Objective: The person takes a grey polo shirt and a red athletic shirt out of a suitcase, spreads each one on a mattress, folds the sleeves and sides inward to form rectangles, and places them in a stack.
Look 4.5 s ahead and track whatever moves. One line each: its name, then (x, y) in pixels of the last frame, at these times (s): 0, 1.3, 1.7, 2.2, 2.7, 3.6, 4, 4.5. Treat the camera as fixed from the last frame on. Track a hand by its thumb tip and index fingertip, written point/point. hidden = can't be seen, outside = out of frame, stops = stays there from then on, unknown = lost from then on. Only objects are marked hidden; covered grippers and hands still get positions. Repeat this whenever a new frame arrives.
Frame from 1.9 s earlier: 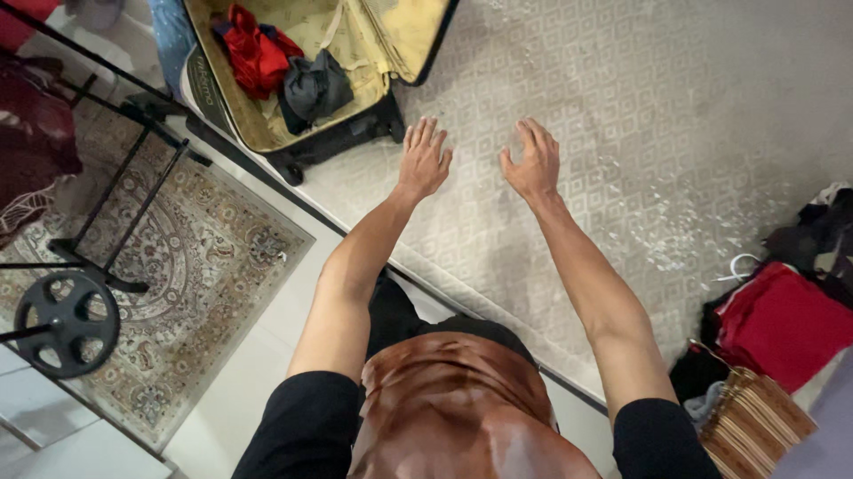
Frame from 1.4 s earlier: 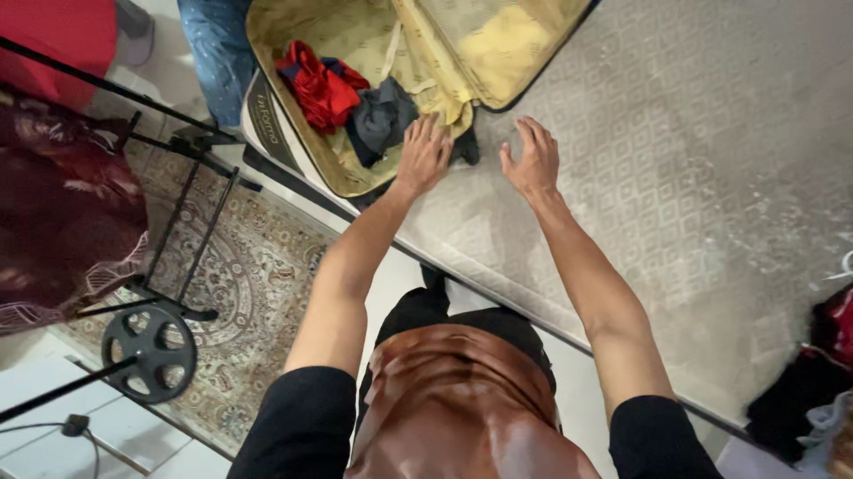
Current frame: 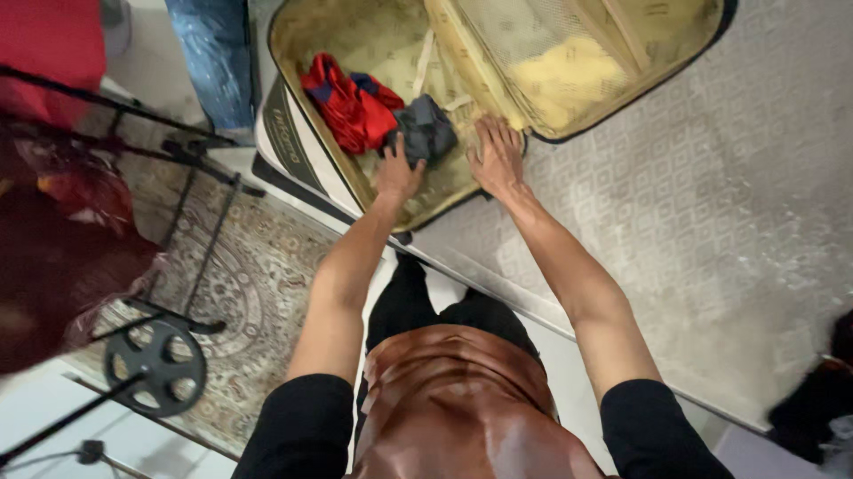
grey polo shirt: (424, 130) (462, 138) (539, 149) (616, 213) (643, 231) (716, 228) (753, 273) (770, 289)
left hand: (423, 164)/(397, 133) (445, 123)/(465, 100) (542, 137)/(566, 116) (633, 173)/(641, 174) (621, 212)/(625, 199) (653, 175)/(629, 174) (675, 216)/(689, 212) (639, 227)/(647, 210)
right hand: (472, 148)/(480, 123) (471, 138)/(484, 115) (569, 153)/(582, 134) (682, 195)/(681, 193) (714, 234)/(719, 235) (843, 273)/(849, 279) outside outside

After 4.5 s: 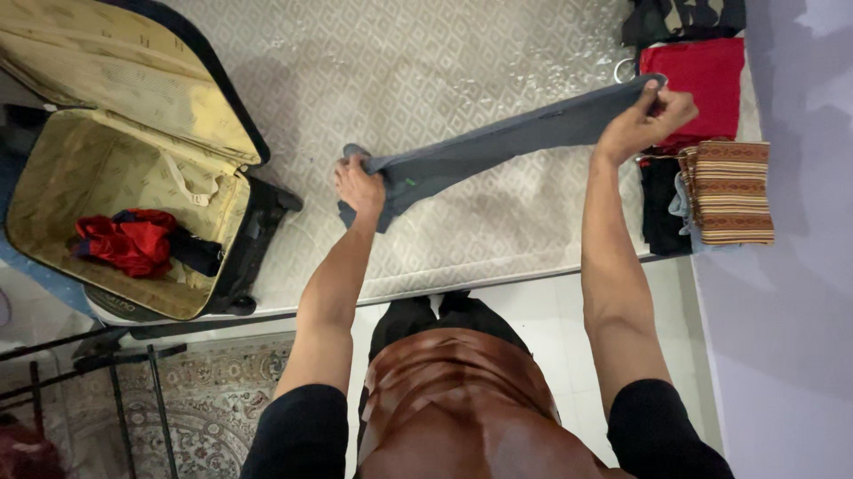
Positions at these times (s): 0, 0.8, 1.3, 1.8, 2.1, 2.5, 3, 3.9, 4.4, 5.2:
grey polo shirt: (480, 149) (443, 169) (455, 155) (510, 142) (532, 123) (536, 136) (496, 149) (423, 168) (422, 145) (498, 123)
left hand: (373, 177)/(365, 161) (416, 154)/(429, 154) (369, 127)/(371, 121) (410, 137)/(380, 124) (564, 170)/(546, 125) (500, 131)/(497, 121) (487, 132)/(495, 131) (397, 160)/(387, 139) (372, 94)/(358, 83) (392, 101)/(367, 49)
right hand: (653, 82)/(656, 98) (461, 150)/(459, 158) (552, 136)/(542, 132) (639, 94)/(628, 85) (572, 88)/(568, 76) (586, 96)/(588, 86) (527, 122)/(514, 88) (441, 164)/(450, 151) (496, 191)/(493, 172) (581, 127)/(587, 100)

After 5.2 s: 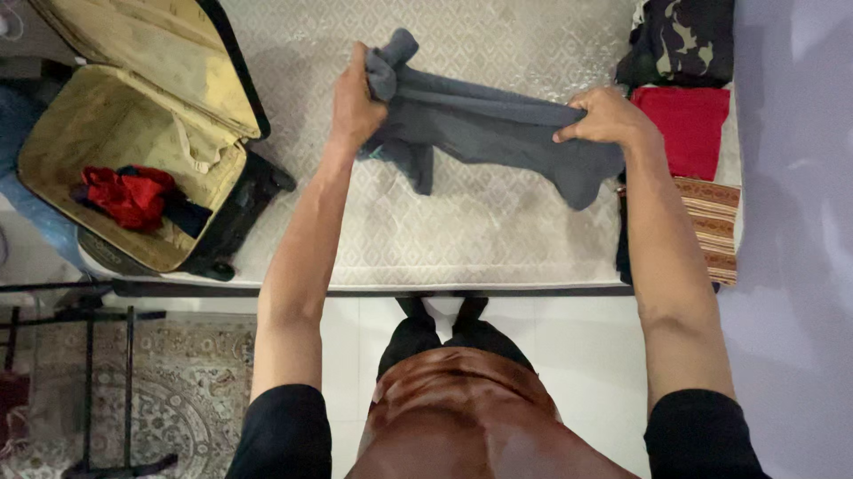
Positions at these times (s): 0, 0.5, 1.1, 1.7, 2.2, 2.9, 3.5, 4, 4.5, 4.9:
grey polo shirt: (480, 128) (482, 128) (468, 163) (463, 202) (456, 211) (466, 169) (467, 168) (467, 172) (462, 186) (457, 185)
left hand: (382, 91)/(363, 40) (343, 75)/(329, 61) (338, 125)/(330, 116) (282, 129)/(271, 121) (336, 146)/(340, 157) (355, 109)/(347, 95) (381, 190)/(343, 205) (364, 194)/(355, 196) (381, 226)/(372, 240) (375, 241)/(378, 238)
right hand: (559, 144)/(569, 121) (581, 143)/(582, 118) (581, 168)/(600, 151) (590, 187)/(584, 184) (565, 213)/(573, 197) (569, 103)/(571, 96) (539, 210)/(573, 193) (549, 238)/(562, 243) (549, 246)/(569, 228) (440, 251)/(440, 248)

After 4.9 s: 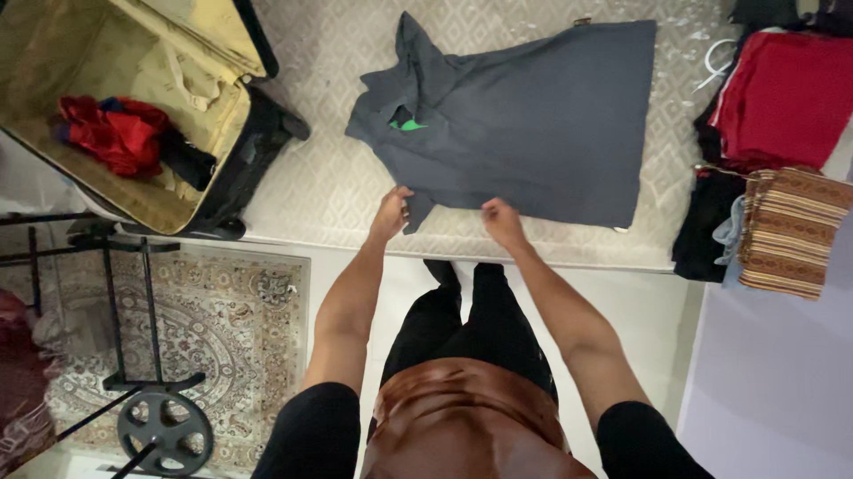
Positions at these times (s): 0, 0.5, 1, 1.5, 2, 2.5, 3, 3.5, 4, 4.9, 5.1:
grey polo shirt: (513, 129) (507, 130) (500, 130) (499, 124) (509, 110) (505, 115) (494, 107) (487, 102) (492, 113) (503, 123) (506, 119)
left hand: (411, 191)/(414, 185) (413, 209)/(420, 205) (388, 200)/(390, 204) (393, 166)/(383, 155) (396, 89)/(377, 76) (387, 75)/(361, 70) (342, 59)/(338, 57) (341, 75)/(322, 64) (346, 121)/(345, 114) (388, 163)/(376, 169) (376, 174)/(366, 174)
right hand: (483, 207)/(483, 203) (431, 200)/(435, 188) (425, 223)/(436, 219) (472, 188)/(476, 191) (463, 120)/(465, 123) (438, 71)/(447, 76) (436, 11)/(426, 6) (452, 46)/(460, 40) (521, 111)/(524, 96) (578, 184)/(589, 168) (589, 193)/(605, 177)

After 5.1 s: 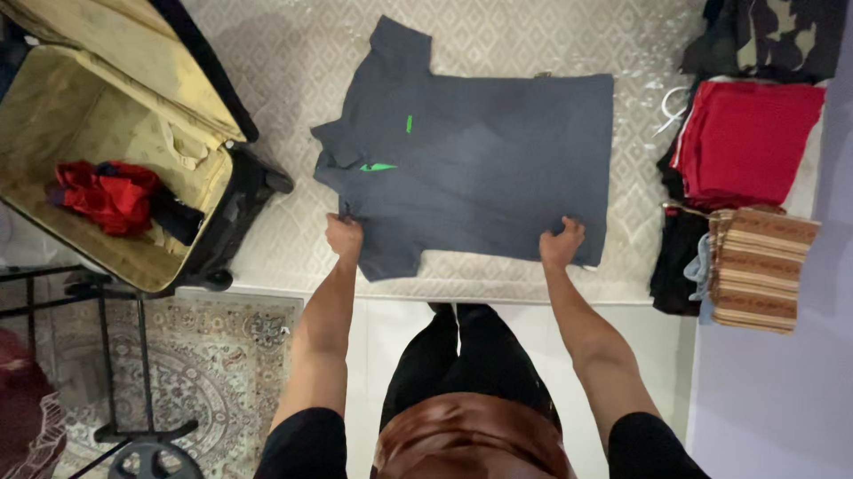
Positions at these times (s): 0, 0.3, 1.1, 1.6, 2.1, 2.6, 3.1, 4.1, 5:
grey polo shirt: (469, 162) (471, 164) (474, 159) (467, 130) (462, 103) (453, 95) (453, 90) (463, 128) (469, 165)
left hand: (350, 217)/(340, 217) (350, 219)/(332, 214) (381, 209)/(377, 205) (341, 141)/(344, 141) (333, 65)/(342, 60) (351, 2)/(348, 24) (342, 65)/(330, 38) (327, 142)/(314, 144) (371, 136)/(361, 113)
right hand: (553, 230)/(567, 214) (554, 235)/(576, 222) (584, 244)/(586, 247) (612, 167)/(616, 166) (609, 99)/(606, 96) (600, 65)/(598, 68) (575, 107)/(606, 95) (594, 166)/(596, 164) (525, 156)/(551, 134)

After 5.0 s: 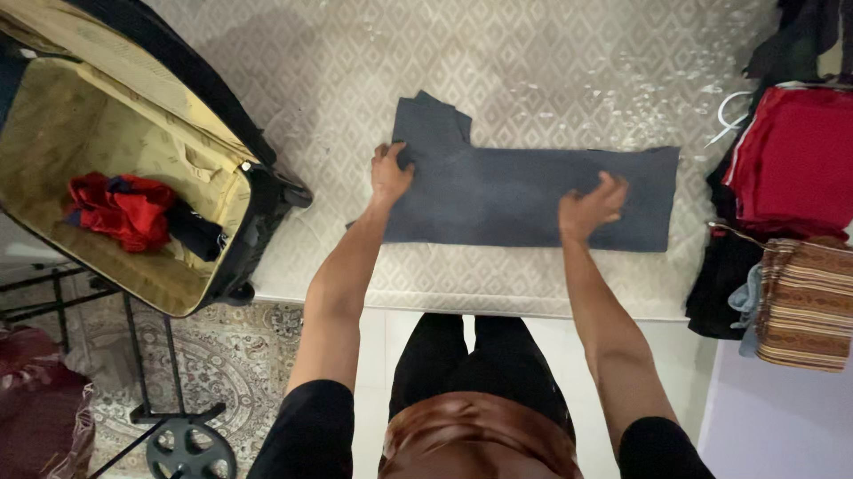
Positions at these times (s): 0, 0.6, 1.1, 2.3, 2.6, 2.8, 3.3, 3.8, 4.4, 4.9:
left hand: (411, 167)/(401, 143) (413, 127)/(401, 124) (400, 122)/(408, 112) (418, 122)/(411, 125) (398, 110)/(394, 113) (404, 116)/(387, 108) (395, 146)/(380, 129) (381, 173)/(373, 174) (379, 170)/(373, 170) (373, 179)/(365, 182)
right hand: (575, 192)/(607, 173) (469, 141)/(479, 126) (462, 125)/(462, 130) (452, 134)/(456, 131) (443, 115)/(449, 110) (446, 108)/(468, 101) (445, 143)/(457, 138) (455, 153)/(460, 141) stops

